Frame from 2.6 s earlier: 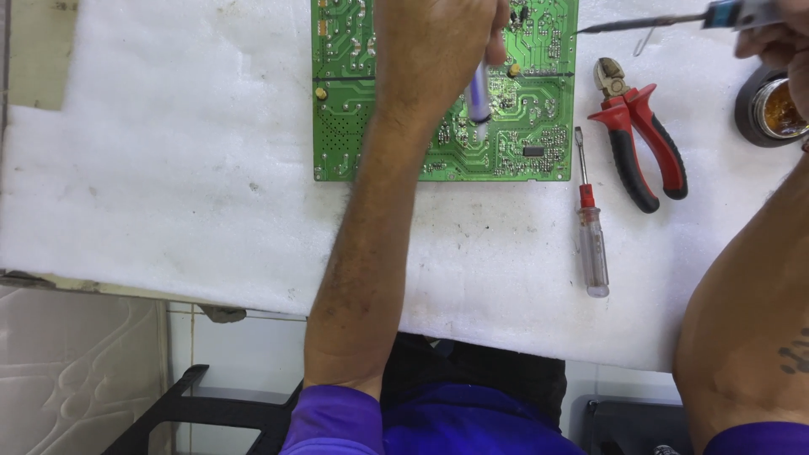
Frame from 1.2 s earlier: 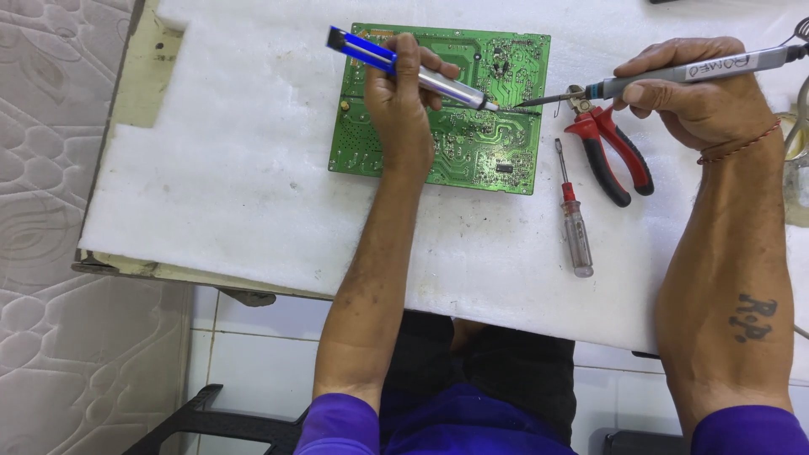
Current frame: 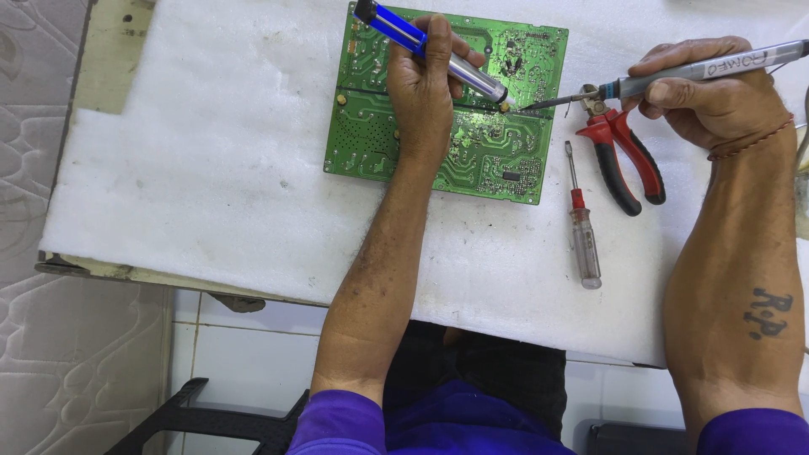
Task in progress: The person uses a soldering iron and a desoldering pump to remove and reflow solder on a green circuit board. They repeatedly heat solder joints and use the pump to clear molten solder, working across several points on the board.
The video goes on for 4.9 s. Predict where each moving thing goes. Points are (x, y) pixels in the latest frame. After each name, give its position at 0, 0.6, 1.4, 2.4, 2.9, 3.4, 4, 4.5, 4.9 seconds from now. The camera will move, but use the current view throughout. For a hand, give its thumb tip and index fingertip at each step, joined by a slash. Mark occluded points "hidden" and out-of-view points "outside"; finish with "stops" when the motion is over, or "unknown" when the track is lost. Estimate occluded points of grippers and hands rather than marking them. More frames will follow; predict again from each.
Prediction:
blue and silver desoldering pump: (435, 53) (434, 53) (435, 55) (434, 56) (437, 56) (437, 57) (433, 59) (465, 60) (475, 55)
left hand: (439, 27)/(444, 28) (436, 28)/(443, 29) (438, 28)/(444, 29) (441, 29)/(446, 30) (444, 31)/(449, 30) (445, 31)/(450, 31) outside/(451, 28) (450, 5)/(467, 22) (475, 28)/(460, 2)
right hand: (643, 95)/(636, 68) (665, 81)/(648, 57) (650, 84)/(641, 60) (641, 101)/(635, 66) (637, 103)/(629, 67) (620, 106)/(623, 71) (627, 99)/(628, 61) (623, 94)/(630, 63) (639, 85)/(630, 67)

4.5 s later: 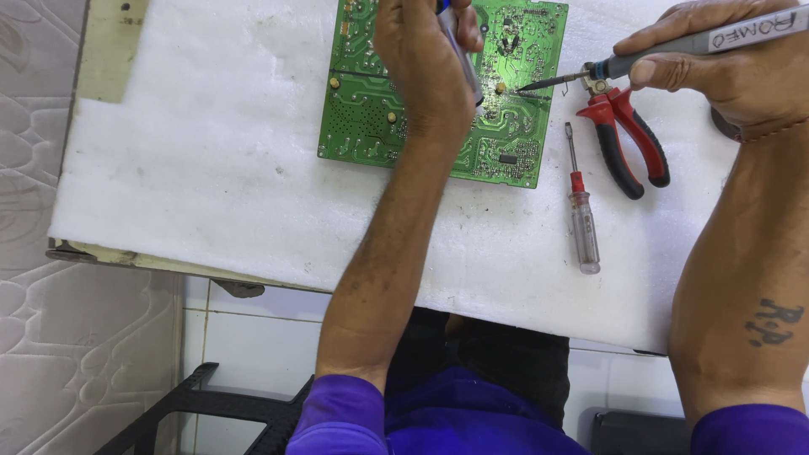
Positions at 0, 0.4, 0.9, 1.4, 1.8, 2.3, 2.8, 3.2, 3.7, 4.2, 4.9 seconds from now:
blue and silver desoldering pump: (453, 38) (465, 33) (473, 42) (480, 44) (481, 43) (427, 39) (441, 44) (445, 48) (451, 60) (466, 43) (485, 38)
left hand: outside (463, 4)/outside (483, 18)/outside (494, 21)/outside (499, 25)/outside (417, 16)/(406, 10) (433, 16)/(419, 7) (427, 10)/outside outside/(441, 25) (452, 4)/outside (503, 23)/outside
right hand: (622, 70)/(629, 37) (641, 61)/(632, 43) (630, 76)/(628, 47) (637, 57)/(637, 51) (637, 55)/(635, 54) (640, 55)/(637, 49) (639, 63)/(640, 42) (635, 59)/(635, 47) (639, 52)/(636, 44) (644, 51)/(638, 46) (641, 61)/(642, 48)

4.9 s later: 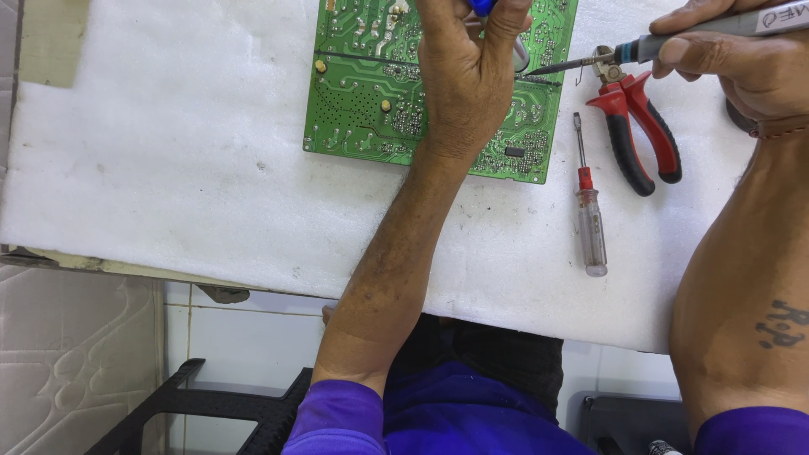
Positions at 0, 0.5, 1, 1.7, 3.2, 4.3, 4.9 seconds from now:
blue and silver desoldering pump: (496, 19) (502, 20) (463, 13) (453, 17) (459, 17) stops
left hand: (519, 1)/outside (526, 1)/outside outside outside outside stops
right hand: (660, 47)/(661, 32) (663, 40)/(658, 33) (676, 33)/(669, 22) (668, 37)/(661, 27) (664, 40)/(663, 22) (661, 46)/(661, 29) (659, 47)/(660, 25)

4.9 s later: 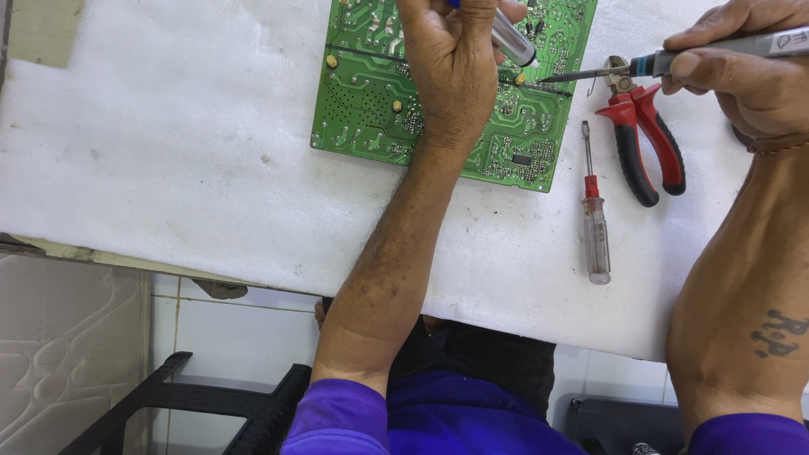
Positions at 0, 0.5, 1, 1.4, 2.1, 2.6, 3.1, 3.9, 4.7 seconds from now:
gray soldering iron: (698, 56) (700, 53) (704, 55) (694, 52) (684, 54) (699, 39) (693, 49) (650, 63) (704, 63)
blue and silver desoldering pump: (483, 15) (469, 39) (503, 33) (505, 8) (521, 26) (523, 30) (409, 6) (459, 13) (483, 20)
left hand: outside outside outside outside (545, 2)/outside (547, 9)/outside outside outside outside
right hand: (674, 61)/(675, 38) (668, 55)/(674, 39) (666, 56)/(670, 36) (669, 49)/(665, 37) (670, 54)/(657, 42) (713, 35)/(699, 63) (698, 43)/(683, 50) (628, 64)/(626, 52) (699, 49)/(686, 46)

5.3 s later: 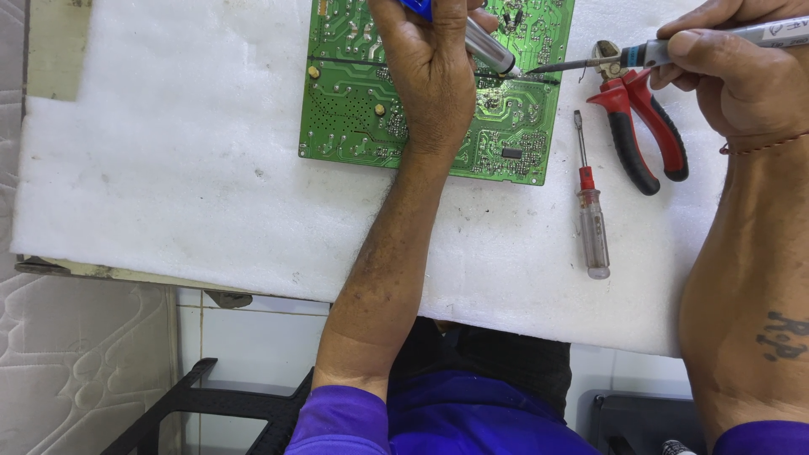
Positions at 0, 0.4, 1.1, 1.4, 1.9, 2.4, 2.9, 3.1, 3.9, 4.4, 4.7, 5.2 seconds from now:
gray soldering iron: (688, 47) (691, 50) (695, 146) (678, 155) (665, 154) (658, 161) (655, 164) (655, 160) (672, 157) (668, 159) (672, 162) (663, 159)
right hand: (674, 37)/(665, 33) (670, 40)/(667, 36) (652, 104)/(660, 109) (639, 121)/(649, 119) (632, 125)/(638, 118) (627, 131)/(638, 126) (620, 136)/(633, 127) (622, 134)/(637, 122) (639, 133)/(651, 121) (633, 130)/(648, 119) (637, 132)/(652, 125) (625, 136)/(637, 125)

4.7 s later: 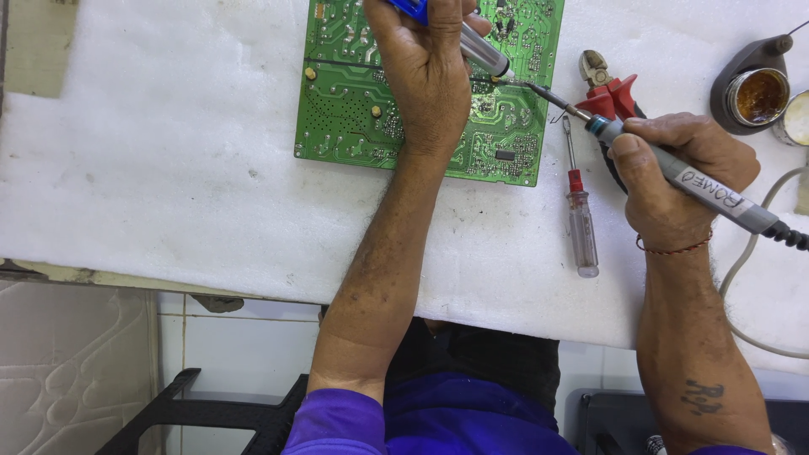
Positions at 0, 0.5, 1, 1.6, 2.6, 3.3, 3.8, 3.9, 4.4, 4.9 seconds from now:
gray soldering iron: (657, 162) (649, 158) (645, 153) (672, 155) (673, 153) (677, 147) (711, 139) (712, 136) (698, 136) (708, 117)
left hand: outside outside outside outside outside outside (424, 2)/(414, 1) (425, 2)/outside (435, 5)/outside (420, 5)/(411, 5)
right hand: (625, 133)/(638, 127) (614, 137)/(625, 127) (604, 137)/(617, 120) (635, 131)/(646, 124) (633, 128)/(646, 120) (637, 121)/(641, 116) (681, 118)/(679, 117) (683, 118)/(682, 120) (667, 120)/(666, 119) (706, 112)/(705, 107)

